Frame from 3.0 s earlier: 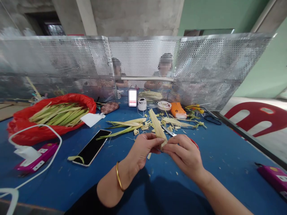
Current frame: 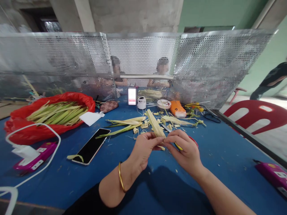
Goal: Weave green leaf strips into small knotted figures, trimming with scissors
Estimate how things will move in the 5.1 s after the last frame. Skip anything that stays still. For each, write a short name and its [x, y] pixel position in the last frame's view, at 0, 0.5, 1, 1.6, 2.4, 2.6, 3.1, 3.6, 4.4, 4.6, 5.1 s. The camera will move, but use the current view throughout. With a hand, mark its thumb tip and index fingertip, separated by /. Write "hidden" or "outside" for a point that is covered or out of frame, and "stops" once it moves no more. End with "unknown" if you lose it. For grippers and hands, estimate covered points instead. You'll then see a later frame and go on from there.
wide pale green husk leaf: [156, 126] [157, 126] [158, 128] [160, 126] [161, 128] [158, 127] [157, 126] [159, 127] [158, 126] [158, 126] [164, 126]
right hand: [166, 142]/[164, 144] [168, 139]/[169, 142] [168, 142]/[164, 144] [168, 139]/[169, 145] [166, 141]/[172, 133] [167, 142]/[166, 142] [166, 143]/[162, 145] [169, 139]/[168, 142] [170, 142]/[164, 144] [171, 141]/[165, 144] [169, 138]/[170, 142]

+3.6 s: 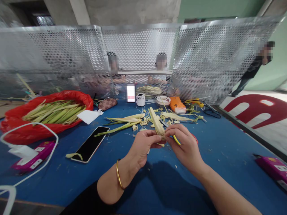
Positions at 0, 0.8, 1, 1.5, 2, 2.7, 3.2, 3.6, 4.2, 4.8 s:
wide pale green husk leaf: [157, 124] [157, 123] [157, 123] [163, 123] [168, 123] [160, 123] [159, 123] [160, 123] [164, 124] [158, 124]
left hand: [165, 138]/[166, 136] [165, 136]/[165, 134] [165, 137]/[166, 134] [167, 140]/[169, 137] [172, 141]/[171, 137] [164, 136]/[165, 136] [166, 134]/[164, 133] [167, 135]/[163, 134] [169, 137]/[166, 135] [164, 133]/[162, 133]
right hand: [168, 135]/[167, 139] [169, 138]/[163, 141] [170, 138]/[164, 141] [168, 135]/[169, 138] [167, 136]/[171, 130] [167, 135]/[165, 137] [167, 135]/[164, 140] [166, 135]/[166, 139] [165, 136]/[169, 129] [170, 130]/[171, 126]

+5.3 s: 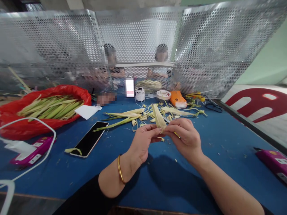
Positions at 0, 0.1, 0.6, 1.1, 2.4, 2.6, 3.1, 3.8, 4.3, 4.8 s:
wide pale green husk leaf: [159, 118] [160, 118] [164, 119] [160, 118] [167, 119] [167, 119] [161, 119] [164, 120] [160, 121] [161, 121]
right hand: [167, 128]/[164, 132] [168, 127]/[165, 132] [166, 129]/[170, 121] [168, 128]/[170, 128] [169, 129]/[173, 126] [169, 128]/[173, 125] [167, 130]/[163, 131] [168, 128]/[168, 130] [166, 129]/[165, 129] [168, 129]/[166, 132]

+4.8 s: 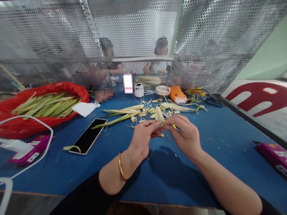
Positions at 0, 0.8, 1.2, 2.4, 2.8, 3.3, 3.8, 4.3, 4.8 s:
wide pale green husk leaf: [160, 117] [162, 119] [159, 117] [159, 119] [163, 121] [163, 121] [161, 121] [162, 121] [164, 123]
left hand: [163, 122]/[162, 124] [168, 126]/[164, 124] [163, 122]/[160, 125] [165, 125]/[165, 123] [168, 127]/[168, 123] [165, 126]/[164, 124] [165, 124]/[162, 125] [163, 125]/[163, 125] [164, 124]/[165, 124]
right hand: [167, 124]/[165, 127] [165, 124]/[168, 126] [166, 124]/[166, 123] [167, 123]/[165, 126] [165, 124]/[165, 121] [165, 124]/[167, 125] stops

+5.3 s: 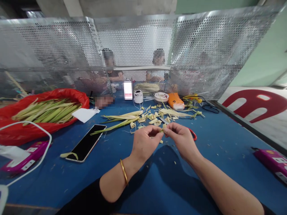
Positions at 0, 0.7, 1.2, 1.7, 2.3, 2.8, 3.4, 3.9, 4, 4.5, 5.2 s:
wide pale green husk leaf: [164, 128] [162, 129] [162, 129] [162, 130] [161, 130] [160, 131] [166, 124] [163, 126] [164, 126] [167, 121] [161, 131]
cross of narrow leaf strips: [161, 142] [161, 142] [161, 142] [161, 142] [161, 142] [161, 142] [161, 142] [153, 136] [154, 133] [150, 122] [159, 132]
left hand: [163, 132]/[164, 132] [160, 130]/[161, 130] [163, 131]/[162, 131] [162, 130]/[162, 131] [163, 131]/[161, 133] [162, 132]/[162, 134] [150, 122]/[153, 123] [156, 137]/[153, 132] [155, 132]/[155, 132] [149, 120]/[151, 121] [162, 129]/[162, 130]
right hand: [163, 128]/[166, 133] [163, 130]/[164, 132] [163, 128]/[164, 131] [165, 128]/[165, 133] [162, 130]/[161, 130] [162, 131]/[161, 132] [168, 125]/[169, 128] [164, 126]/[165, 130] [164, 125]/[165, 129] [169, 121]/[168, 125] [163, 127]/[165, 132]

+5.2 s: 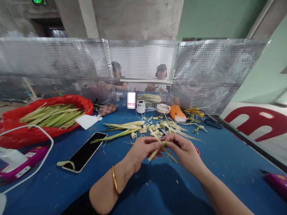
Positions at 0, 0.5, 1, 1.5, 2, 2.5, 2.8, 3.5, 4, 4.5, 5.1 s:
cross of narrow leaf strips: [161, 146] [161, 145] [161, 145] [157, 145] [161, 144] [166, 142] [167, 142] [166, 144] [167, 146] [164, 148] [166, 149]
left hand: [165, 142]/[165, 144] [166, 146]/[164, 142] [165, 142]/[162, 142] [161, 139]/[160, 142] [163, 142]/[161, 142] [163, 146]/[165, 144] [167, 149]/[168, 148] [168, 148]/[164, 148] [170, 147]/[163, 144] [168, 147]/[163, 143] [168, 147]/[166, 148]
right hand: [166, 141]/[168, 146] [166, 143]/[165, 145] [166, 144]/[164, 145] [164, 146]/[160, 145] [167, 145]/[164, 146] [167, 140]/[171, 145] [167, 140]/[171, 145] [166, 142]/[168, 138] [166, 142]/[169, 139] stops

